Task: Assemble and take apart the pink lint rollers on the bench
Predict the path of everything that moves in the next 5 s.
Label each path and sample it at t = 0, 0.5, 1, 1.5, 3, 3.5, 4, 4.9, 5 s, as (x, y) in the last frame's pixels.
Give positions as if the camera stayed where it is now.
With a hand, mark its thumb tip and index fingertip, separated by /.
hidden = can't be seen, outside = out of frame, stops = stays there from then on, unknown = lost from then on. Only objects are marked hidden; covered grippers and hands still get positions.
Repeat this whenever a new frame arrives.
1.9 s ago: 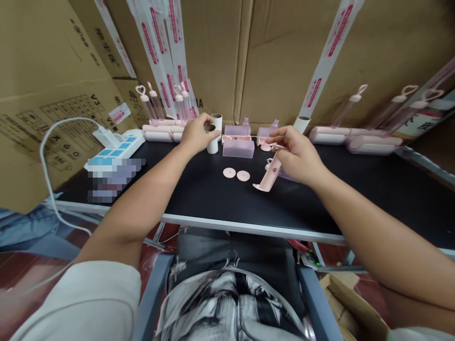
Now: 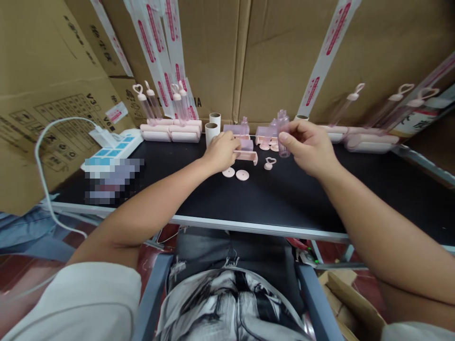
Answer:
clear pink handle: (283, 134) (254, 166) (248, 165) (257, 152) (255, 147) (255, 147) (251, 144) stops
pink heart-loop cap: (269, 164) hidden hidden hidden (267, 162) (262, 144) hidden hidden hidden
left hand: (237, 153)/(238, 153) (234, 174)/(233, 168) (233, 163)/(228, 171) (232, 162)/(234, 163) (239, 154)/(238, 158) (235, 149)/(233, 153) (230, 155)/(228, 158) stops
right hand: (274, 137)/(281, 137) (249, 175)/(259, 171) (247, 170)/(245, 168) (254, 161)/(258, 161) (268, 164)/(275, 168) (256, 144)/(264, 146) (248, 152)/(252, 143) (245, 153)/(250, 142) (245, 154)/(249, 143)

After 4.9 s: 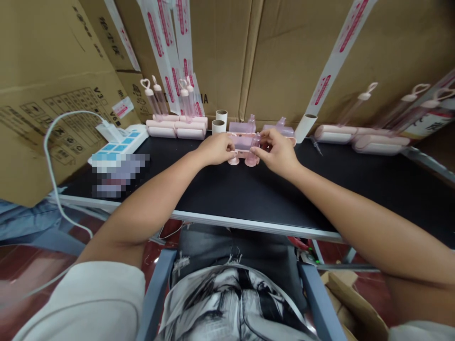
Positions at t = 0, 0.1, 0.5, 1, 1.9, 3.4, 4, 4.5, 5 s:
clear pink handle: (256, 142) (257, 142) (254, 144) (235, 178) (261, 141) (252, 146) stops
left hand: (234, 154)/(232, 155) (234, 154)/(233, 153) (237, 153)/(237, 148) (239, 159)/(244, 159) (238, 150)/(236, 151) (244, 154)/(242, 138) (239, 141)/(239, 131) (238, 134)/(240, 126) (239, 133)/(243, 130)
right hand: (252, 151)/(258, 140) (252, 152)/(257, 140) (251, 152)/(256, 136) (262, 162)/(256, 155) (253, 150)/(261, 148) (245, 154)/(251, 149) (323, 97)/(320, 101) (372, 135)/(388, 141) (379, 142)/(388, 142)

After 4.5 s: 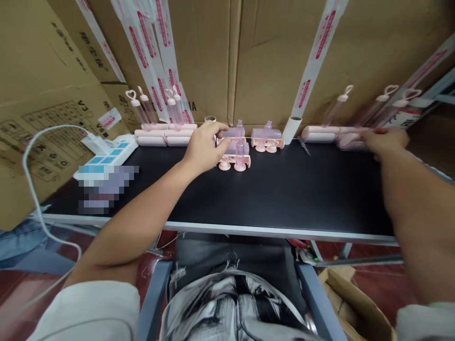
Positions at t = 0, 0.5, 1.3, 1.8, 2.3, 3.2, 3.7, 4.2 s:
pink roller frame: (355, 140) (356, 141) (295, 151) (247, 104) (232, 108) (274, 181) (292, 222) (279, 207)
white adhesive roll: hidden hidden hidden (261, 108) (246, 117) (269, 189) (276, 228) (262, 215)
translucent purple roller cover: (354, 146) (355, 148) (297, 163) (289, 111) (270, 151) (274, 148) stops
clear pink handle: (385, 117) (383, 118) (281, 125) (208, 102) (195, 99) (282, 158) (310, 186) (286, 160)
pink heart-loop cap: (407, 98) (406, 98) (274, 98) (177, 98) (167, 87) (309, 133) hidden hidden
left hand: (225, 140)/(227, 133) (226, 140)/(230, 137) (311, 138)/(291, 145) (224, 93)/(236, 103) (211, 96)/(228, 108) (278, 177)/(264, 175) (303, 219)/(279, 209) (290, 200)/(268, 196)
right hand: (353, 134)/(368, 138) (359, 139)/(367, 139) (283, 149)/(306, 119) (281, 118)/(284, 108) (270, 160)/(268, 145) (288, 138)/(287, 148) unknown

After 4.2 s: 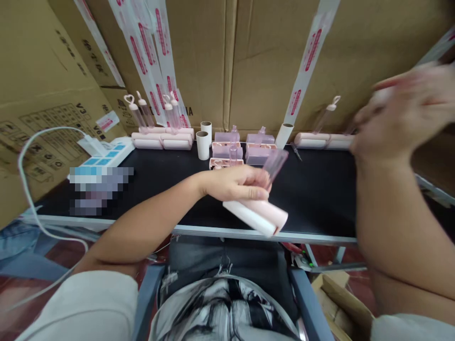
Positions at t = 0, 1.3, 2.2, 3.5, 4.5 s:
pink roller frame: (267, 210) (264, 157) (250, 174) (234, 194) (234, 194)
white adhesive roll: (250, 218) (269, 167) (258, 175) (268, 166) (278, 149)
clear pink handle: (274, 165) (233, 152) hidden hidden (218, 186)
left hand: (275, 203)/(258, 200) (255, 160)/(257, 137) (261, 186)/(248, 171) (256, 184)/(244, 180) (263, 160)/(247, 145)

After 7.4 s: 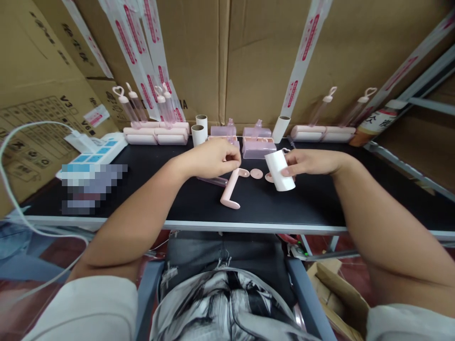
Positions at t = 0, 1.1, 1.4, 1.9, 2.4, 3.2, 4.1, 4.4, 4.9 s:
pink roller frame: (231, 187) (247, 185) (272, 169) (281, 162) (281, 134) (258, 160) (263, 160) (273, 158) (267, 158)
white adhesive roll: (280, 170) (308, 145) stops
clear pink handle: (215, 180) (236, 175) (250, 169) (255, 165) (250, 134) (239, 138) (251, 150) (262, 147) (261, 146)
pink round end cap: (270, 177) (270, 177) (270, 177) (270, 177) (270, 177) (270, 177) (266, 168) stops
left hand: (237, 166)/(236, 172) (237, 189)/(240, 186) (260, 180)/(256, 171) (270, 178)/(257, 163) (261, 138)/(246, 144) (244, 123)/(244, 133) (259, 151)/(251, 143) (263, 156)/(262, 148) (259, 156)/(265, 141)
right hand: (278, 178)/(275, 180) (318, 128)/(327, 140) (279, 170)/(260, 167) (276, 163)/(258, 161) (277, 140)/(287, 141) (266, 165)/(269, 165) (265, 165)/(263, 167) (279, 155)/(277, 155) (285, 148)/(280, 152)

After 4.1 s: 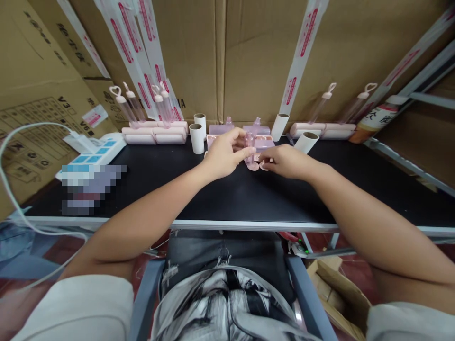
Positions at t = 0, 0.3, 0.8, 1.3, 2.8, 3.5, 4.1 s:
clear pink handle: hidden hidden hidden (222, 185) (229, 149) stops
pink roller frame: (262, 158) (271, 156) (265, 157) stops
white adhesive roll: (306, 143) (306, 143) (306, 143) (307, 136) (299, 153) (294, 159) hidden
clear pink handle: (250, 149) (260, 145) (260, 145) (259, 147) (257, 153) stops
left hand: (257, 150)/(249, 142) (262, 155)/(260, 146) (258, 155)/(264, 139) (257, 152)/(264, 135) (232, 147)/(231, 134) (232, 142)/(230, 127) (227, 138)/(226, 125)
right hand: (265, 163)/(262, 165) (278, 153)/(276, 153) (284, 146)/(279, 150) (301, 133)/(310, 118) (288, 140)/(290, 138) (279, 146)/(280, 139) (281, 149)/(280, 154)

